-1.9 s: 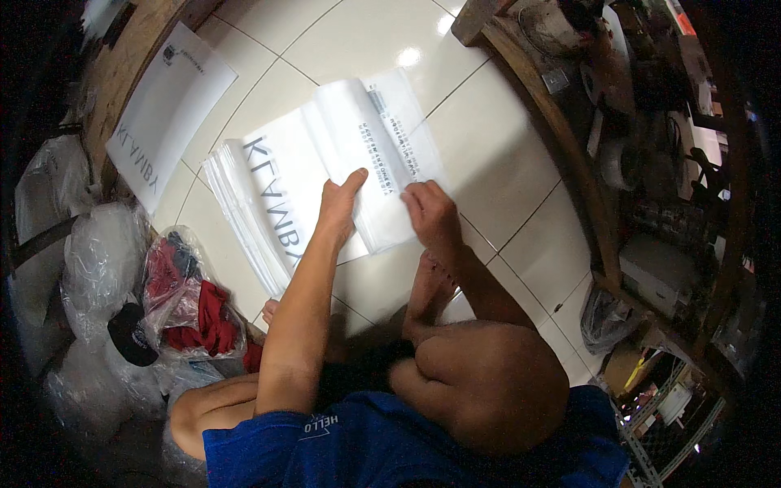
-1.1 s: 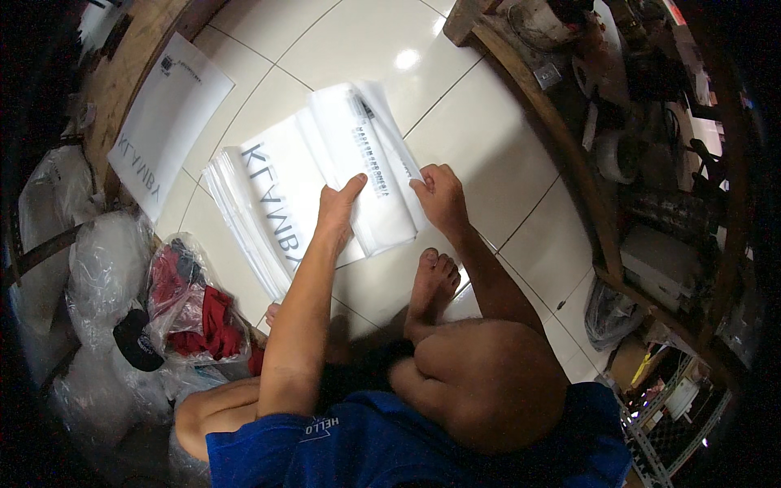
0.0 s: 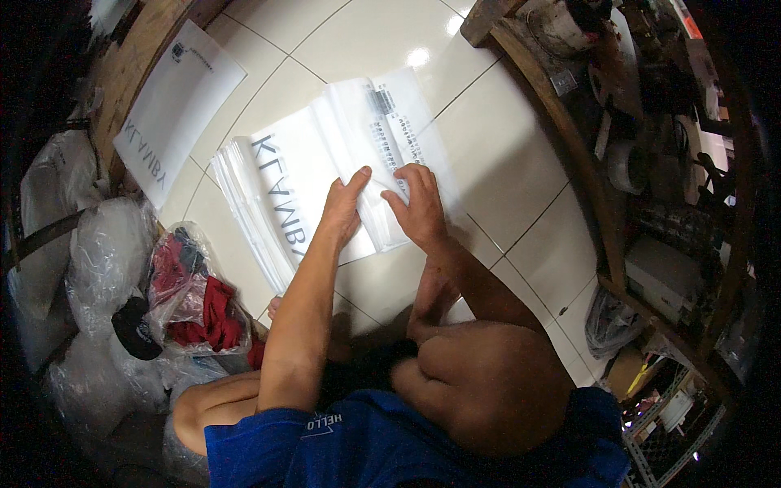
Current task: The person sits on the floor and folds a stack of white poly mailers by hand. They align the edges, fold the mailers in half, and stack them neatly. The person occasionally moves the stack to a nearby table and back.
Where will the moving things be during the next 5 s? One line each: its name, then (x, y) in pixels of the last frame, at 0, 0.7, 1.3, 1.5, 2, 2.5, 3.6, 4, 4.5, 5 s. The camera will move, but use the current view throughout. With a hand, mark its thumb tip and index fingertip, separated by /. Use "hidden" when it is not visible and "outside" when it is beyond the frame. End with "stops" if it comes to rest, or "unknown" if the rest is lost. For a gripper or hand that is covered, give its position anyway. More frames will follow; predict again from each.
right hand: (387, 194)/(398, 174) (450, 163)/(460, 156) (403, 174)/(405, 177) (454, 162)/(455, 164) (392, 183)/(399, 179) (408, 173)/(407, 171) (414, 174)/(413, 176) (399, 193)/(414, 172) (405, 181)/(405, 181) (453, 166)/(459, 160)

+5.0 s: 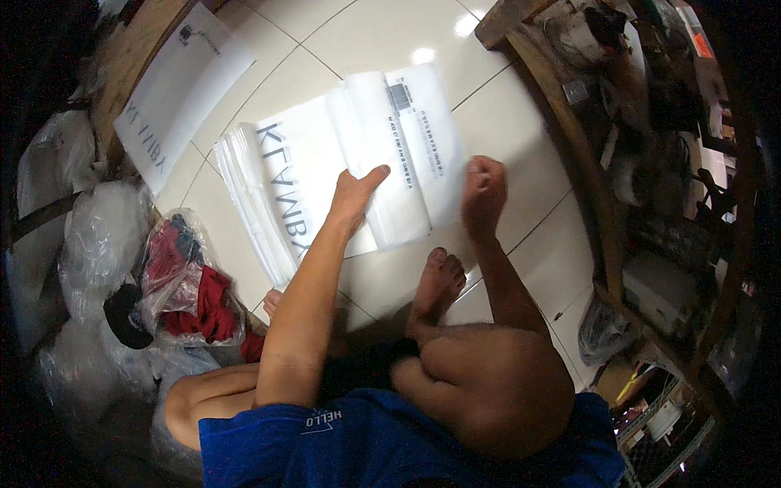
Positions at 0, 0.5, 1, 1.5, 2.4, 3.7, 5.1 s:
right hand: (460, 166)/(466, 161) (402, 180)/(408, 178) (471, 163)/(474, 162) (405, 180)/(409, 177) (403, 186)/(410, 179) (416, 172)/(414, 173) (396, 187)/(406, 174)

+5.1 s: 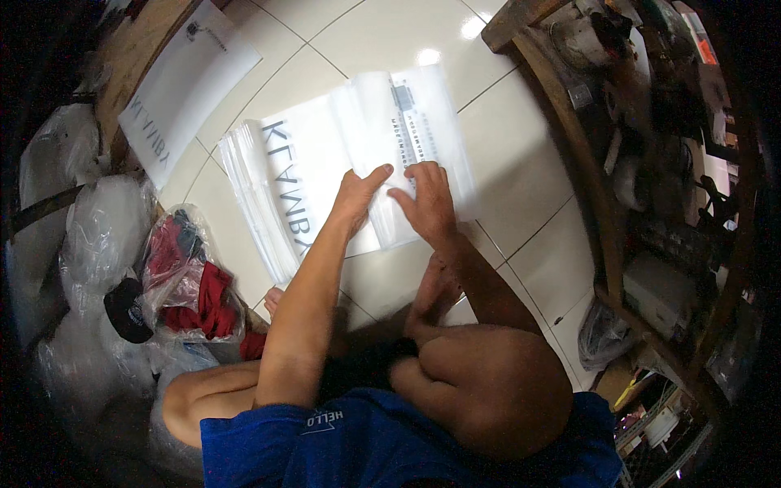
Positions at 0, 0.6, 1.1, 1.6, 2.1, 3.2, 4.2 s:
right hand: (398, 188)/(408, 176) (449, 168)/(459, 158) (410, 179)/(411, 180) (453, 166)/(462, 159) (407, 183)/(414, 179) (398, 178)/(409, 173) (391, 189)/(407, 172)

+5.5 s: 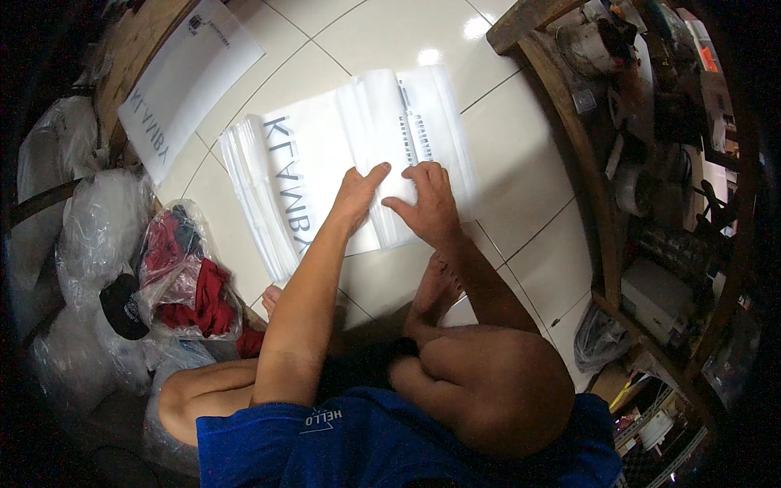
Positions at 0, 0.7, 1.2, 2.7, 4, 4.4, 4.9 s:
right hand: (396, 190)/(410, 174) (402, 185)/(409, 178) (426, 176)/(426, 174) (405, 181)/(415, 172) (419, 173)/(419, 171) (446, 163)/(443, 156) (446, 166)/(453, 160)

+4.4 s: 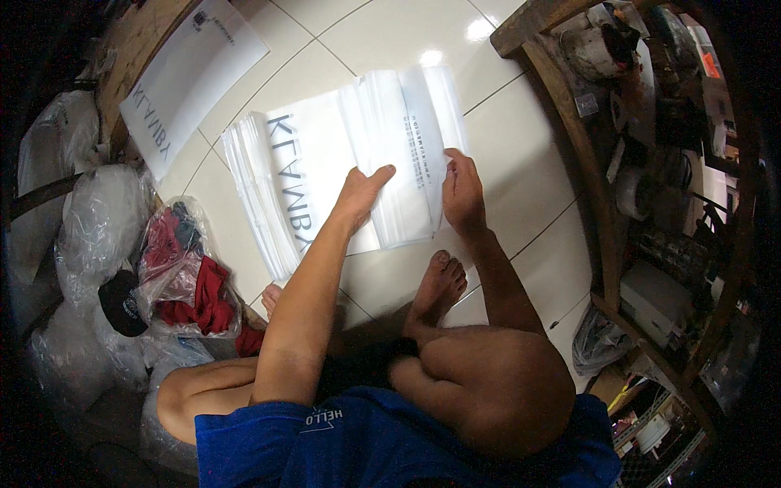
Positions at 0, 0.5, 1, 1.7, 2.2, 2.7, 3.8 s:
left hand: (390, 169)/(377, 175) (391, 168)/(376, 174) (391, 165)/(384, 171) (388, 167)/(381, 174) (388, 165)/(375, 175) (388, 165)/(393, 168) (388, 171)/(381, 173)
right hand: (447, 164)/(444, 157) (447, 167)/(455, 161) (396, 190)/(415, 166) (419, 176)/(419, 161) (446, 173)/(451, 166) (397, 191)/(412, 166) (457, 162)/(467, 157)

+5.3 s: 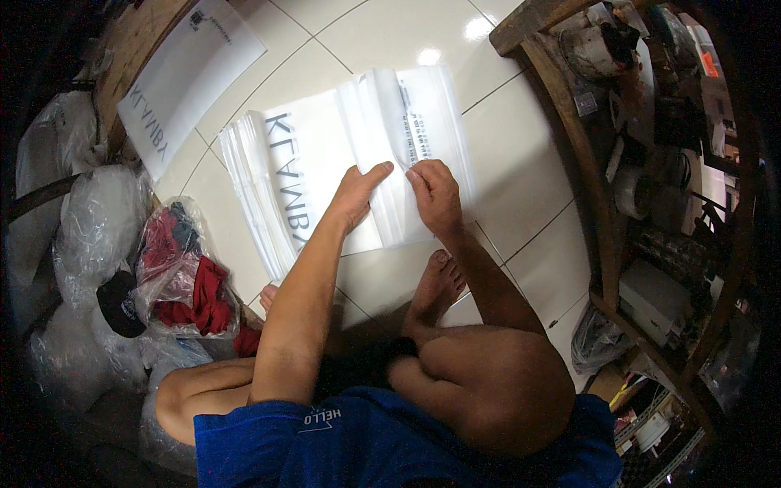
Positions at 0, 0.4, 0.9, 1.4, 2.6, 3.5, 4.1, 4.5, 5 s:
right hand: (411, 174)/(413, 175) (420, 172)/(418, 172) (455, 162)/(466, 153) (412, 172)/(414, 172) (434, 167)/(444, 159) (462, 164)/(463, 165) (410, 172)/(414, 171) (421, 173)/(433, 164) (409, 173)/(411, 172)

